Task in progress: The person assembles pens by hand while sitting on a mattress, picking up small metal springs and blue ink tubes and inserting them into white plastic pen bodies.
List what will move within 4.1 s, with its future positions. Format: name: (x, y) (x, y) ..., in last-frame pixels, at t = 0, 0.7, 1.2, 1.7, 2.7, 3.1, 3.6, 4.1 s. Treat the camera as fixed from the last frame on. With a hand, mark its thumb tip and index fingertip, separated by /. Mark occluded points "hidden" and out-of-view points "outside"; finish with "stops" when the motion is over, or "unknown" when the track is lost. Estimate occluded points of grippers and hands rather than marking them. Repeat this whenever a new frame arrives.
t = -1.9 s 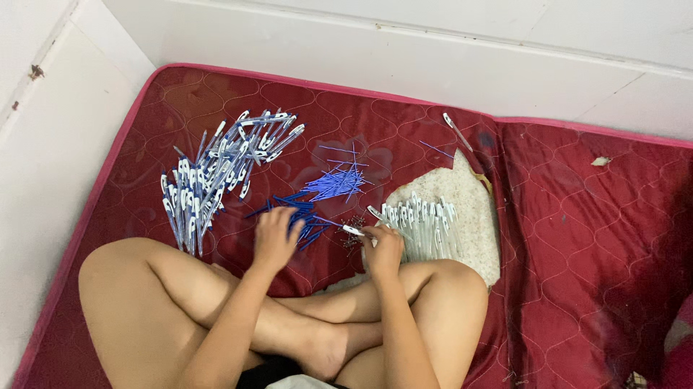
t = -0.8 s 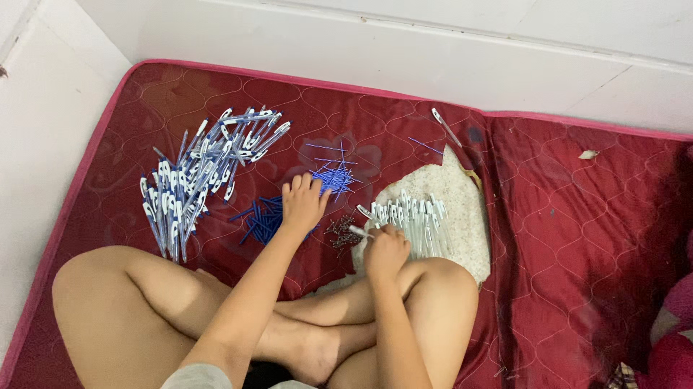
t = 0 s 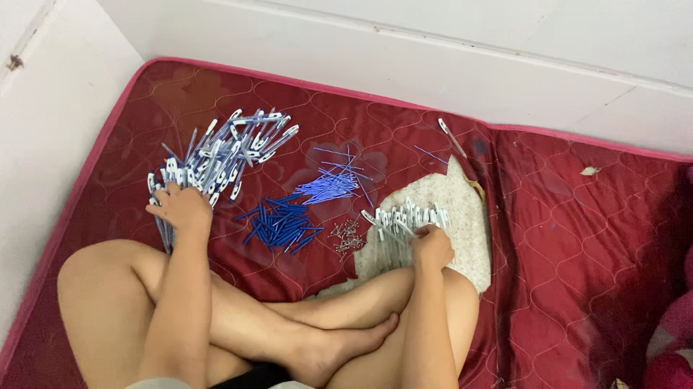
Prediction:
clear pen body with white clip: hidden (348, 239) (332, 244) (332, 249) (373, 240) (402, 235) (409, 232) (412, 232)
thin blue ink tube: hidden hidden hidden hidden (315, 225) (302, 189) (309, 173) (310, 181)
dark blue pen plunger: hidden hidden (312, 240) (311, 245) (265, 219) hidden hidden hidden
left hand: (206, 194)/(193, 196) (317, 255)/(320, 251) (308, 236)/(314, 237) (313, 242)/(312, 255) (271, 221)/(275, 235) (287, 186)/(292, 200) (292, 179)/(296, 187) (300, 186)/(299, 183)
right hand: (413, 240)/(418, 235) (353, 231)/(350, 243) (330, 243)/(333, 245) (328, 249)/(331, 248) (370, 239)/(367, 239) (398, 239)/(394, 233) (406, 237)/(406, 234) (406, 241)/(409, 236)

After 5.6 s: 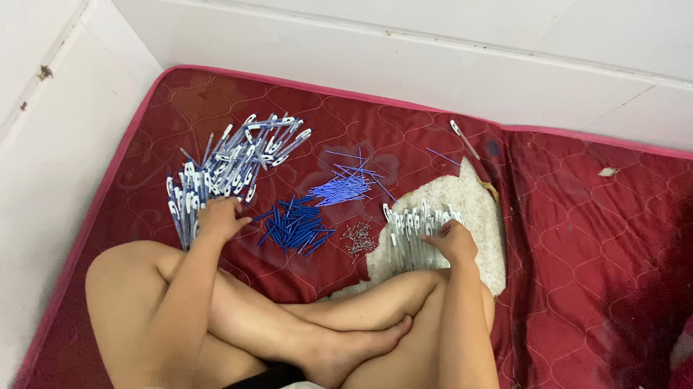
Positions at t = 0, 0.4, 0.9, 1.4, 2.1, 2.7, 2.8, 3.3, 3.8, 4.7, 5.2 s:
clear pen body with white clip: hidden hidden (240, 200) (336, 252) (370, 240) (366, 239) (369, 239) (386, 235) (439, 229) hidden hidden
clear pen body with white clip: hidden hidden (239, 244) (239, 244) (239, 244) (239, 244) (239, 244) (239, 244) (239, 244) (290, 255) (323, 258)
thin blue ink tube: hidden hidden hidden hidden (342, 238) (340, 234) (339, 233) (337, 230) (329, 195) hidden hidden
dark blue pen plunger: hidden hidden hidden (312, 240) (289, 224) hidden hidden hidden hidden hidden hidden
left hand: (248, 219)/(240, 212) (251, 204)/(239, 196) (216, 201)/(210, 203) (314, 239)/(312, 236) (292, 223)/(298, 236) (355, 243)/(351, 224) (353, 235)/(342, 238) (344, 231)/(322, 228) (323, 193)/(315, 174) (288, 258)/(291, 259) (312, 251)/(308, 236)
right hand: (424, 240)/(441, 235) (421, 228)/(432, 230) (389, 235)/(391, 229) (336, 255)/(335, 254) (370, 244)/(368, 238) (369, 244)/(365, 236) (374, 242)/(370, 237) (388, 234)/(385, 237) (430, 229)/(435, 222) (375, 229)/(376, 229) (335, 257)/(336, 262)

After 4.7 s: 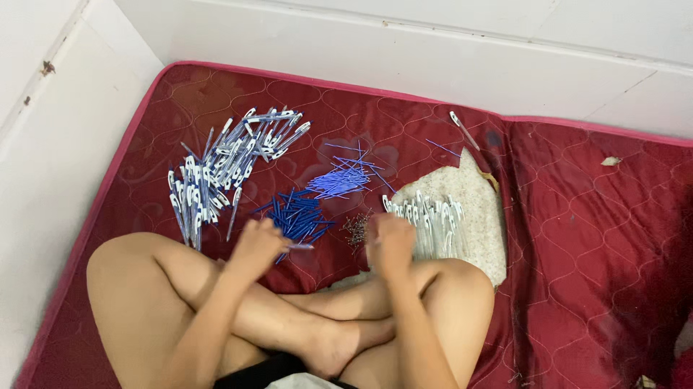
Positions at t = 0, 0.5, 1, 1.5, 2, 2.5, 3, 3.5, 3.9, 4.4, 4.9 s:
clear pen body with white clip: (288, 246) (320, 248) (324, 249) (363, 234) (378, 234) (417, 213) (432, 225) hidden hidden hidden hidden
clear pen body with white clip: (233, 213) (233, 213) (233, 213) (233, 213) (233, 213) (233, 213) (233, 213) (235, 212) (244, 214) (321, 246) (335, 247)
thin blue ink tube: hidden hidden hidden (326, 231) (324, 223) (316, 184) hidden hidden hidden hidden hidden
dark blue pen plunger: hidden hidden (300, 239) (282, 224) hidden hidden hidden hidden hidden hidden hidden
left hand: (287, 250)/(290, 251) (311, 243)/(306, 228) (305, 236)/(294, 251) (283, 223)/(287, 232) (279, 224)/(283, 230) (304, 170)/(308, 195) (300, 211)/(287, 214) (247, 208)/(228, 204) (255, 212)/(243, 214) (330, 251)/(329, 244) (309, 236)/(315, 245)
right hand: (372, 220)/(373, 219) (333, 248)/(334, 253) (335, 254)/(333, 253) (374, 239)/(376, 231) (389, 239)/(386, 235) (426, 230)/(427, 225) (426, 233)/(431, 227) (422, 238)/(420, 231) (416, 240)/(417, 235) (332, 244)/(329, 233) (337, 248)/(334, 245)

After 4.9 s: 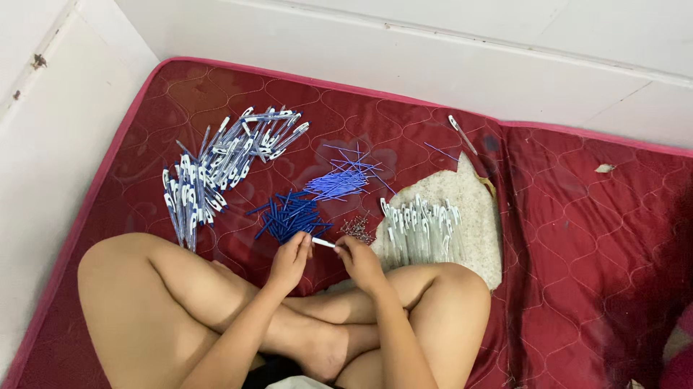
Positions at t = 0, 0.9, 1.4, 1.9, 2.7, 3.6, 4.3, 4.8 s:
clear pen body with white clip: (335, 247) (381, 236) (371, 238) (386, 230) (392, 219) (408, 214) hidden hidden
thin blue ink tube: hidden hidden hidden (339, 222) (338, 219) (346, 196) hidden hidden
dark blue pen plunger: (309, 239) (286, 231) hidden hidden hidden hidden hidden hidden
left hand: (308, 236)/(314, 245) (286, 231)/(290, 238) (340, 221)/(355, 237) (347, 224)/(326, 222) (351, 220)/(330, 225) (353, 195)/(332, 191) (255, 201)/(241, 189) (223, 210)/(206, 211)
right hand: (336, 248)/(333, 246) (384, 238)/(382, 235) (378, 239)/(370, 241) (394, 233)/(384, 233) (390, 231)/(389, 224) (399, 217)/(401, 214) (435, 238)/(440, 234) (431, 232)/(437, 227)

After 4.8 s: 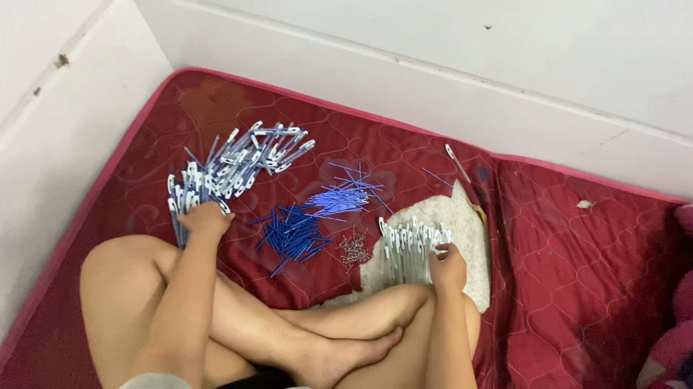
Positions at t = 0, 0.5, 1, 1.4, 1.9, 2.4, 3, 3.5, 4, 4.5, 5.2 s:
clear pen body with white clip: hidden hidden hidden (308, 235) (341, 273) (354, 263) (383, 255) (389, 257) (391, 255) (420, 247) (447, 249)
clear pen body with white clip: hidden hidden hidden (311, 240) (338, 281) (337, 300) stops
thin blue ink tube: hidden hidden hidden hidden hidden hidden (351, 249) (356, 248) (360, 245) (352, 204) hidden
dark blue pen plunger: hidden hidden hidden hidden hidden (331, 256) (301, 238) hidden hidden hidden hidden
left hand: (231, 215)/(215, 215) (230, 211)/(212, 213) (205, 211)/(199, 217) (290, 259)/(290, 261) (330, 274)/(324, 277) (330, 256)/(328, 265) (299, 239)/(300, 252) (332, 239)/(329, 228) (359, 245)/(342, 244) (357, 211)/(348, 194) (316, 307)/(314, 302)
right hand: (431, 254)/(438, 250) (427, 257)/(429, 249) (414, 254)/(415, 246) (346, 269)/(355, 244) (341, 273)/(347, 270) (349, 265)/(349, 263) (385, 259)/(380, 253) (390, 260)/(386, 255) (396, 254)/(388, 253) (417, 243)/(416, 240) (434, 252)/(447, 248)

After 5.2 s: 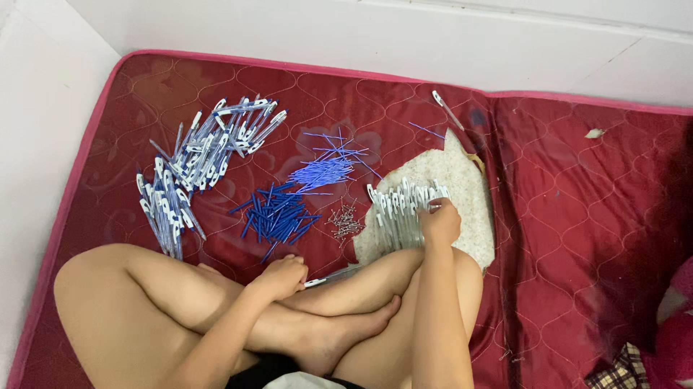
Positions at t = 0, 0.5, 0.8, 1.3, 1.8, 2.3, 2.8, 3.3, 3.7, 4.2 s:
clear pen body with white clip: (326, 279) (332, 245) (331, 238) (329, 239) (331, 234) (331, 234) (330, 235) (341, 227) (340, 228) (333, 228)
dark blue pen plunger: hidden (309, 247) (308, 235) (307, 236) (309, 234) (308, 234) (306, 233) (312, 234) (311, 235) (311, 228)
left hand: (304, 288)/(301, 283) (311, 248)/(310, 246) (304, 230)/(309, 241) (310, 232)/(308, 245) (307, 228)/(308, 243) (307, 227)/(311, 240) (306, 227)/(304, 241) (305, 226)/(309, 240) (307, 229)/(307, 243) (307, 227)/(311, 233)
right hand: (418, 212)/(431, 206) (329, 243)/(335, 238) (328, 237)/(334, 244) (327, 239)/(329, 239) (331, 229)/(327, 232) (333, 231)/(329, 234) (329, 237)/(327, 233) (343, 225)/(342, 231) (346, 224)/(345, 229) (322, 235)/(328, 225)

